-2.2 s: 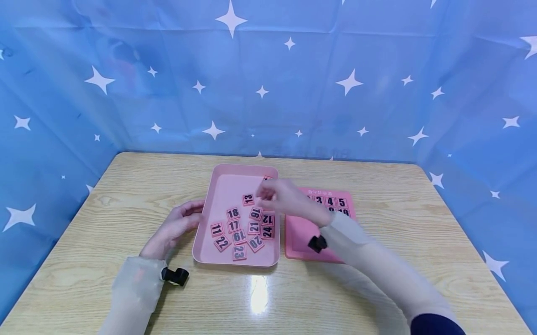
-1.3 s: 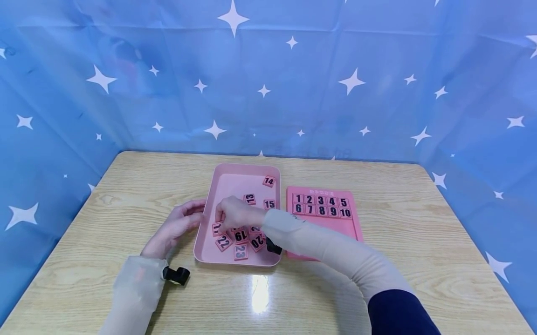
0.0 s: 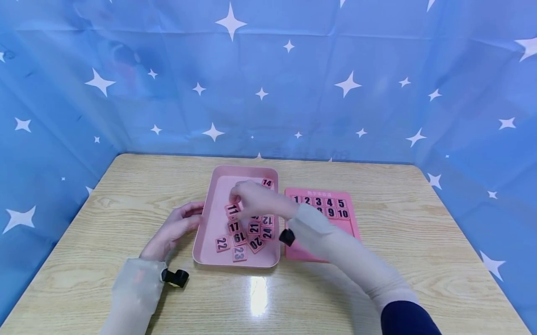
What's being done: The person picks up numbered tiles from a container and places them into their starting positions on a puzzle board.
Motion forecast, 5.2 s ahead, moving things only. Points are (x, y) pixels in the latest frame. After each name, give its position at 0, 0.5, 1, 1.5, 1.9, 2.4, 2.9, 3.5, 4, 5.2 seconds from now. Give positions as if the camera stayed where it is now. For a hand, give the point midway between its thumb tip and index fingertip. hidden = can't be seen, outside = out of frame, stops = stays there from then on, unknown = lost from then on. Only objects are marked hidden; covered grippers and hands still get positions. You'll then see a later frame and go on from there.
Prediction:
pink number 11 tile: (232, 209) (287, 220) (298, 230) (298, 231) (298, 231) (298, 224) stops
right hand: (241, 213) (297, 222) (307, 232) (305, 233) (307, 235) (304, 227) (306, 225) (301, 215) (262, 207) (263, 210)

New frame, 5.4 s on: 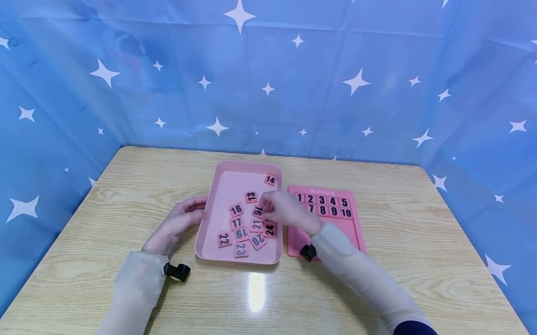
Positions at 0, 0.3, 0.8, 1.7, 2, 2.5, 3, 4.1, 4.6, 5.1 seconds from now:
pink number 12 tile: (270, 218) (270, 218) (270, 218) (262, 209) (262, 206) (300, 206) (316, 222) (316, 224) (315, 225) (313, 219)
right hand: (268, 213) (271, 217) (270, 219) (263, 212) (263, 209) (303, 210) (321, 225) (324, 231) stops

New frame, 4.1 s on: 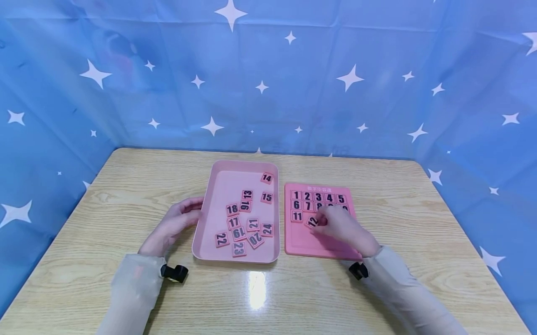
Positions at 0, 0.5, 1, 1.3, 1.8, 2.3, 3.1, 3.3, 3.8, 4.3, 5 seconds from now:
pink number 13 tile: (247, 195) (247, 195) (247, 195) (247, 195) (247, 195) (248, 194) (249, 192) (256, 187) (308, 205) (328, 222) (324, 221)
right hand: (321, 228) (322, 228) (322, 225) (322, 225) (290, 198) (255, 191) (254, 194) (260, 191) (315, 210) (336, 227) (335, 227)

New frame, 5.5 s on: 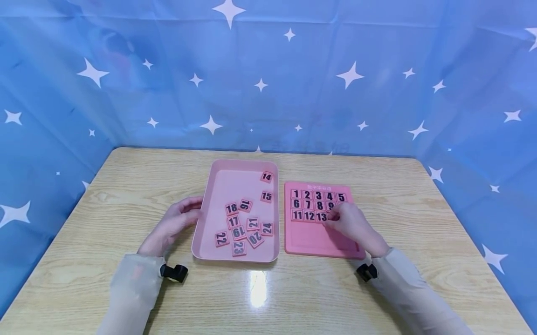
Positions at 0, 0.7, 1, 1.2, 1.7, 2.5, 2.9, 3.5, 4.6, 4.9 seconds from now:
pink number 14 tile: (266, 177) (266, 177) (266, 177) (265, 177) (263, 177) (259, 177) (259, 178) (256, 180) (318, 206) (333, 218)
right hand: (334, 223) (280, 180) (267, 173) (266, 178) (262, 173) (263, 176) (261, 178) (263, 183) (328, 208) (343, 219)

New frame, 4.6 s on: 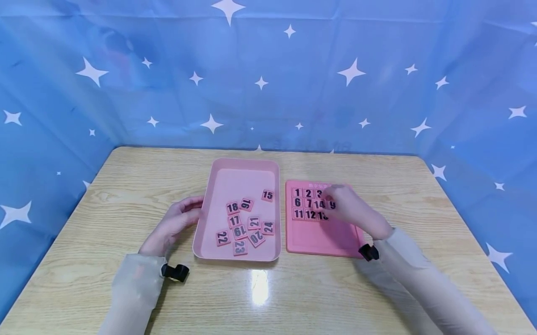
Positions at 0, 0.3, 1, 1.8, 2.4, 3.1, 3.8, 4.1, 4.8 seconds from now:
pink number 14 tile: (319, 205) (334, 216) stops
right hand: (329, 207) (344, 218) (347, 224) (346, 218) (282, 191) (268, 191) (263, 191) (271, 196) (269, 192)

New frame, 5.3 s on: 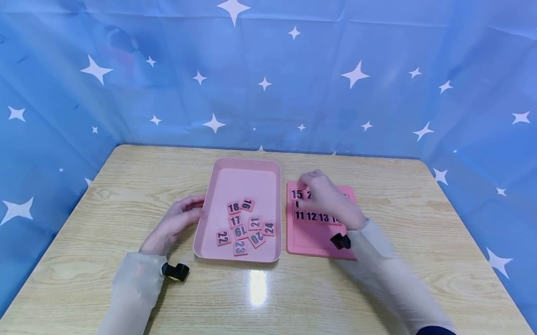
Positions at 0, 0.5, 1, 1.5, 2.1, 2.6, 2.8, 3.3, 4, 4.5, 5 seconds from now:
pink number 15 tile: (297, 195) (344, 214) (350, 221) (349, 219) (348, 220) (348, 220) (348, 220) (348, 220) (348, 220) (348, 220) hidden
pink number 16 tile: (247, 205) (247, 205) (247, 205) (247, 205) (247, 205) (247, 205) (247, 205) (247, 204) (250, 205) (264, 200) (297, 215)
right hand: (305, 196) (353, 217) (359, 225) (360, 223) (339, 205) (272, 197) (260, 199) (253, 205) (256, 207) (270, 203) (305, 216)

